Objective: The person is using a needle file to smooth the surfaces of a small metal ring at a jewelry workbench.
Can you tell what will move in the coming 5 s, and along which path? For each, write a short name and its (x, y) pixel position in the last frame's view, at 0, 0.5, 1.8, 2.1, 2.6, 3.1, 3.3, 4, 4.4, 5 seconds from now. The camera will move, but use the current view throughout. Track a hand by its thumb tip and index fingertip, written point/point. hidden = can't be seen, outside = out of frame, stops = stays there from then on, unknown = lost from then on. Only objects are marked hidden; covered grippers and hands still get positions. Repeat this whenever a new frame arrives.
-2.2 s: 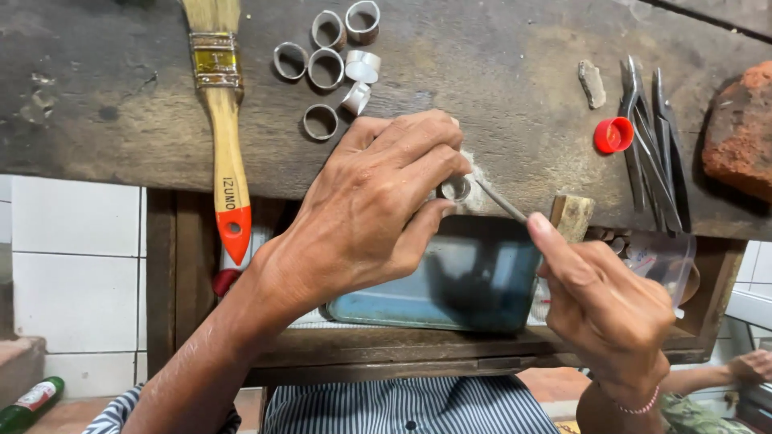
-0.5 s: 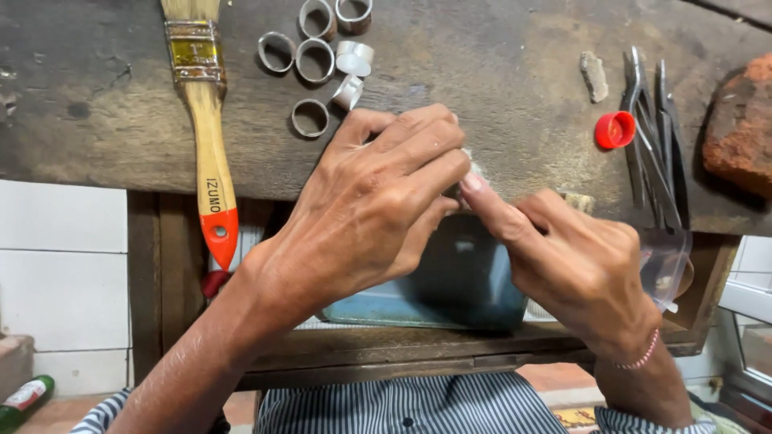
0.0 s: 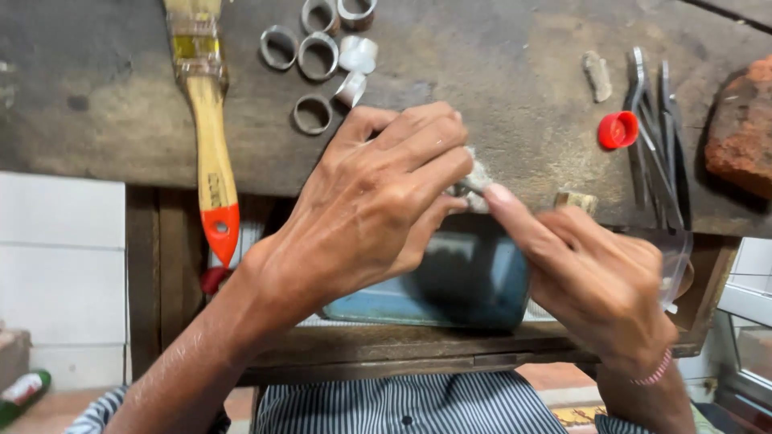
steel needle file: (472, 188) (479, 204) (491, 211) (468, 180) (478, 183) (486, 192) (472, 183) (483, 205) (479, 192) (506, 202)
left hand: (451, 197)/(457, 177) (450, 191)/(447, 182) (475, 196)/(462, 176) (465, 196)/(463, 174) (463, 197)/(457, 175) (463, 191)/(460, 173) (461, 195)/(460, 174) (462, 190)/(450, 179) (461, 191)/(451, 175) (464, 203)/(468, 170)
right hand: (512, 226)/(498, 194) (568, 238)/(507, 215) (565, 242)/(523, 226) (535, 201)/(488, 184) (538, 212)/(503, 190) (569, 219)/(517, 202) (532, 209)/(487, 187) (560, 222)/(512, 210) (562, 217)/(507, 202) (558, 235)/(544, 216)

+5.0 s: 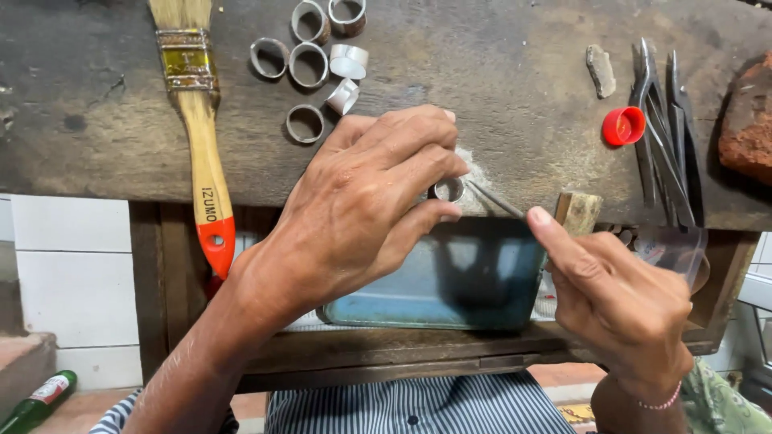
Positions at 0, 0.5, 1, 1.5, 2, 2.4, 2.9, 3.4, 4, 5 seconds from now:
steel needle file: (502, 203) (496, 209) (480, 199) (482, 205) (473, 202) (473, 205) (501, 201) (510, 218) (474, 203) (454, 183)
left hand: (455, 207)/(458, 174) (475, 218)/(447, 176) (458, 198)/(453, 180) (457, 202)/(448, 178) (455, 202)/(450, 178) (455, 203)/(447, 179) (458, 213)/(464, 166) (465, 208)/(451, 180) (459, 202)/(453, 178) (450, 204)/(442, 180)
right hand: (556, 236)/(540, 217) (555, 265)/(535, 230) (582, 222)/(515, 207) (591, 229)/(519, 216) (563, 230)/(503, 209) (572, 232)/(505, 210) (569, 246)/(536, 213) (572, 254)/(552, 239) (564, 238)/(508, 212) (542, 211)/(475, 186)

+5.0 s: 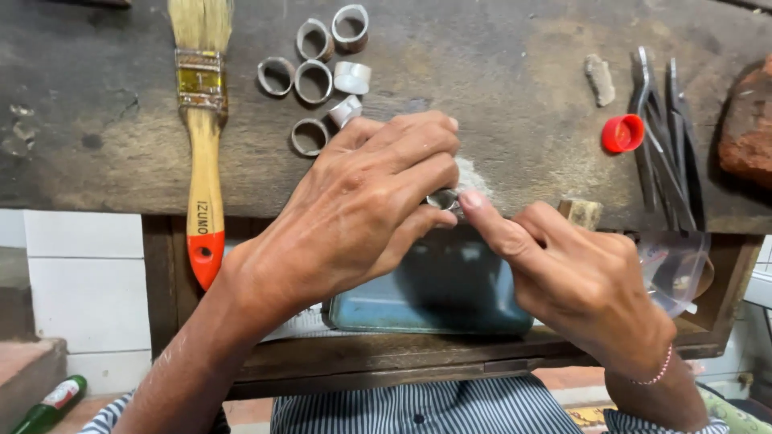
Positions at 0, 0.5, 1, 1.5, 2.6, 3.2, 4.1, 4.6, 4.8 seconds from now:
steel needle file: (451, 193) (485, 207) (474, 218) (458, 196) (460, 196) (450, 194) (454, 194) (464, 198) (464, 198)
left hand: (448, 214)/(439, 192) (455, 230)/(439, 183) (447, 216)/(440, 191) (447, 217)/(441, 190) (444, 216)/(439, 186) (442, 217)/(441, 191) (440, 216)/(441, 190) (446, 218)/(442, 186) (451, 219)/(445, 184)
right hand: (537, 220)/(472, 197) (566, 250)/(513, 225) (558, 253)/(508, 232) (538, 230)/(482, 205) (533, 230)/(480, 208) (521, 226)/(468, 202) (540, 224)/(474, 198) (540, 229)/(494, 205) (542, 235)/(487, 209)

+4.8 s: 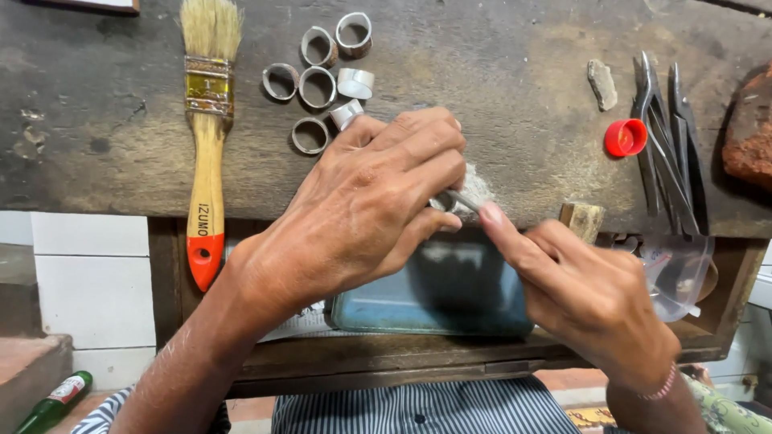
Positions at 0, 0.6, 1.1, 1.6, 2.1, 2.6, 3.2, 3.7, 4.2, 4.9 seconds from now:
steel needle file: (466, 201) (452, 191) (463, 202) (474, 209) (468, 220) (466, 211) (451, 198) (465, 204) (470, 218) (465, 204)
right hand: (543, 239)/(488, 212) (551, 211)/(470, 197) (523, 237)/(495, 206) (552, 249)/(512, 225) (560, 256)/(505, 232) (529, 254)/(494, 219) (519, 215)/(467, 201) (534, 240)/(494, 213) (560, 248)/(504, 231) (532, 228)/(491, 211)

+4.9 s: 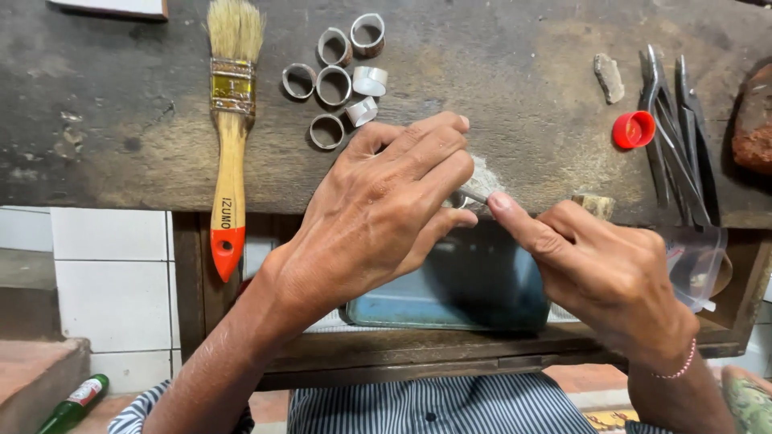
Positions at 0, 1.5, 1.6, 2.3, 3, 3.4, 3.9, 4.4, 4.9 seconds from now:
steel needle file: (475, 194) (483, 204) (470, 192) (486, 209) (474, 207) (479, 209) (477, 198) (467, 192) (506, 206)
right hand: (542, 216)/(500, 199) (542, 240)/(508, 208) (550, 209)/(491, 197) (568, 239)/(515, 218) (550, 240)/(504, 214) (588, 232)/(510, 220) (540, 227)/(502, 202) (556, 203)/(487, 193) (585, 235)/(544, 219)

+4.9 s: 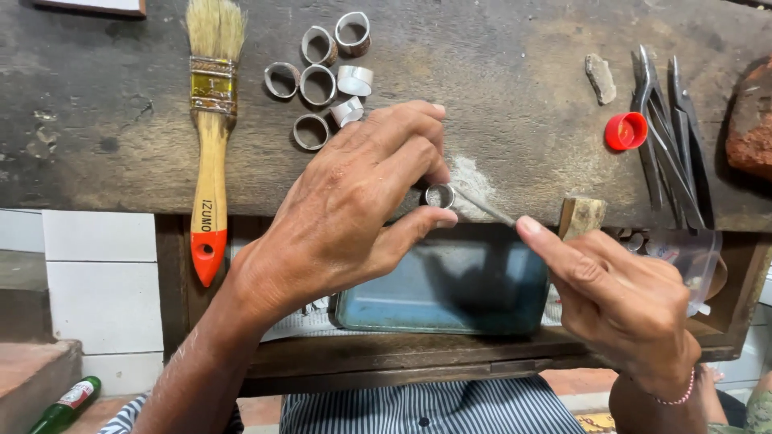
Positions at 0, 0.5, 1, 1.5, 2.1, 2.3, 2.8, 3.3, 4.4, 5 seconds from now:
steel needle file: (491, 211) (457, 197) (472, 201) (477, 210) (463, 198) (464, 213) (458, 200) (452, 194) (468, 203) (460, 201)
left hand: (453, 214)/(434, 186) (448, 211)/(439, 188) (443, 214)/(443, 184) stops
right hand: (569, 240)/(528, 225) (520, 231)/(486, 201) (569, 224)/(509, 208) (558, 243)/(515, 219) (546, 235)/(497, 208) (549, 249)/(495, 226) (534, 231)/(482, 206) (531, 215)/(470, 198) (549, 236)/(503, 211) (529, 235)/(486, 207)

